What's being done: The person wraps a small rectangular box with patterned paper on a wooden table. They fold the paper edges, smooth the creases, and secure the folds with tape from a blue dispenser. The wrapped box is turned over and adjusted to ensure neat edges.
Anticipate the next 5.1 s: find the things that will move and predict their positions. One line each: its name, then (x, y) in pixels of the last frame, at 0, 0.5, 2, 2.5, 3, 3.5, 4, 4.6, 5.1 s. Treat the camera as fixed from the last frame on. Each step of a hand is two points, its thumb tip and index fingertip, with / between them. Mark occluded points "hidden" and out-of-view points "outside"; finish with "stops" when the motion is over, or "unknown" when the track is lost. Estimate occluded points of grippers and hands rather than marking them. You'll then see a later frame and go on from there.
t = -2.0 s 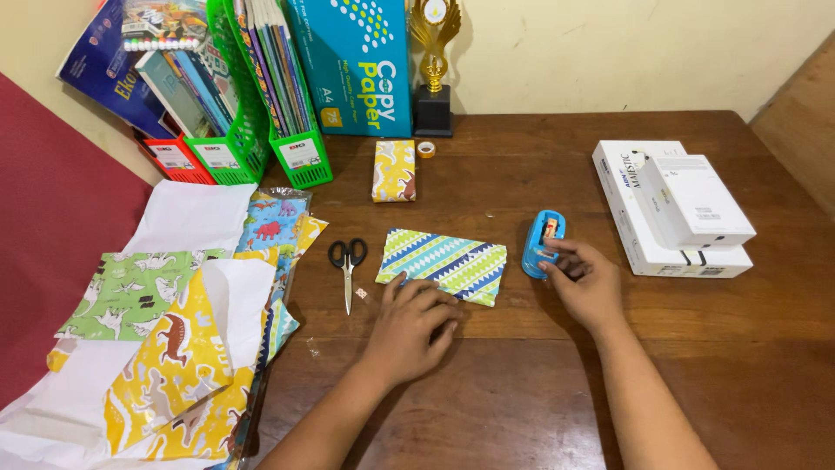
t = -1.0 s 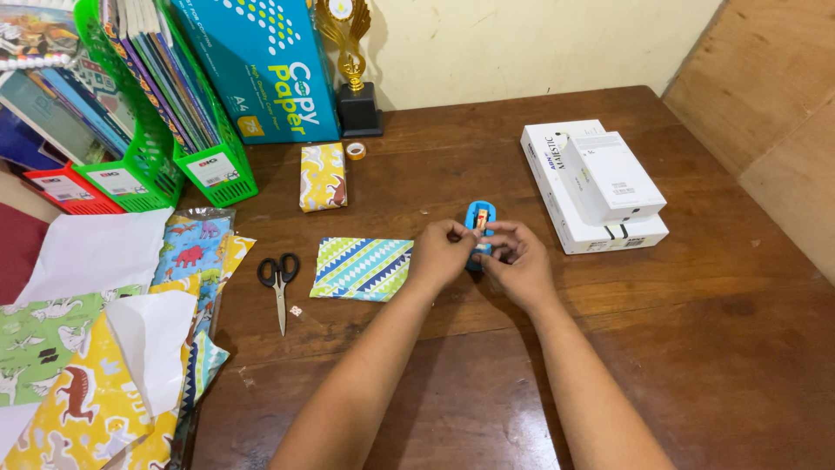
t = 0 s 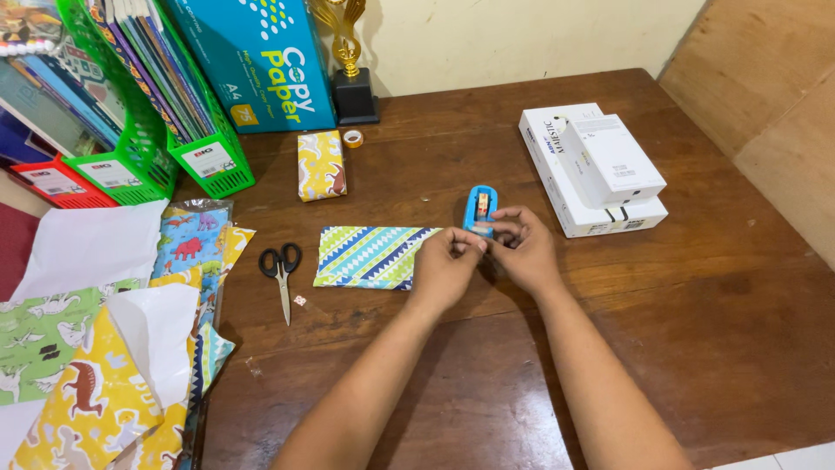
blue tape dispenser: (480, 215) (478, 217) (476, 218) (473, 218) (471, 218) (471, 218) (463, 215) stops
left hand: (479, 245)/(479, 247) (478, 258)/(473, 257) (473, 260)/(471, 257) (476, 260)/(472, 257) (478, 262)/(476, 259) (480, 264)/(473, 262) (476, 258)/(473, 258) (467, 260)/(461, 260) (469, 256)/(463, 256)
right hand: (482, 239)/(493, 215) (477, 240)/(481, 223) (474, 243)/(473, 222) (479, 243)/(472, 224) (478, 246)/(470, 224) (488, 234)/(479, 219) (478, 235)/(470, 215) (479, 238)/(469, 221) (486, 253)/(465, 216)

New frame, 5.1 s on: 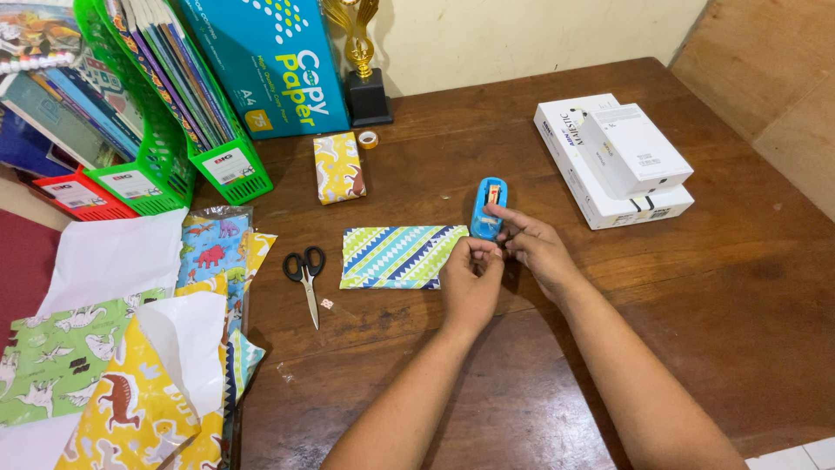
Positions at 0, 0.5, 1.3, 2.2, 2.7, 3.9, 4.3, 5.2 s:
piece of clear tape: hidden hidden hidden hidden (493, 246) (410, 270) (406, 273) (409, 277)
left hand: (499, 252)/(493, 252) (497, 250)/(492, 251) (495, 251)/(491, 251) (499, 261)/(493, 261) (502, 254)/(497, 253) (404, 285)/(400, 279) (408, 286)/(393, 273) (408, 289)/(380, 267)
right hand: (514, 248)/(490, 212) (502, 231)/(490, 210) (504, 237)/(486, 212) (503, 238)/(494, 219) (499, 233)/(492, 237) (417, 250)/(415, 234) (412, 258)/(406, 239) (413, 263)/(414, 246)

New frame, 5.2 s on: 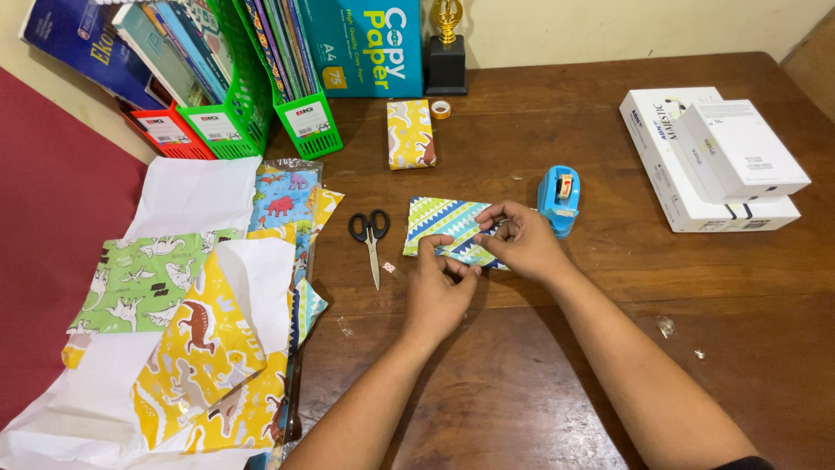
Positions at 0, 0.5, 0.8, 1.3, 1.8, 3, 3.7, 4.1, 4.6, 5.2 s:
right hand: (479, 241)/(481, 225) (481, 245)/(477, 239) (487, 259)/(477, 241) (484, 269)/(479, 248) (487, 261)/(479, 238) (485, 256)/(465, 230) (483, 253)/(461, 226) (483, 266)/(467, 238) (483, 266)/(465, 244) (480, 250)/(475, 226)

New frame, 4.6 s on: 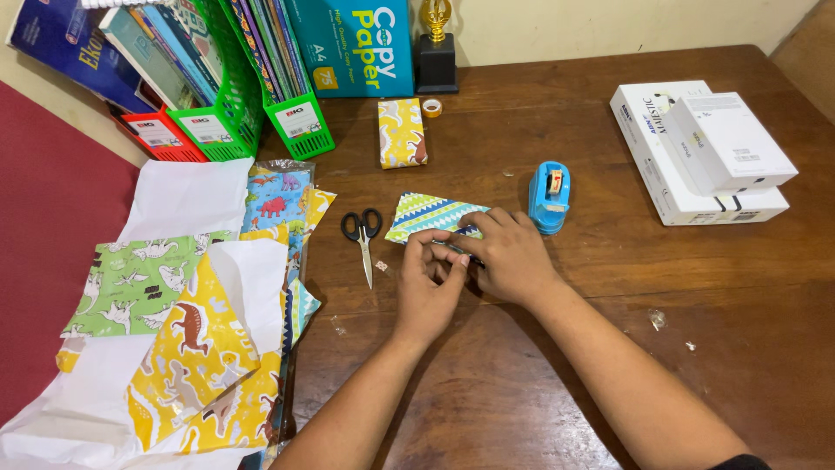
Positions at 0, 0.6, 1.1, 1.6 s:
left hand: (465, 259)/(447, 236) (462, 257)/(442, 240) (457, 251)/(437, 258) (455, 244)/(432, 263)
right hand: (472, 262)/(454, 240) (469, 246)/(463, 222) (476, 251)/(463, 229) (478, 256)/(466, 236)

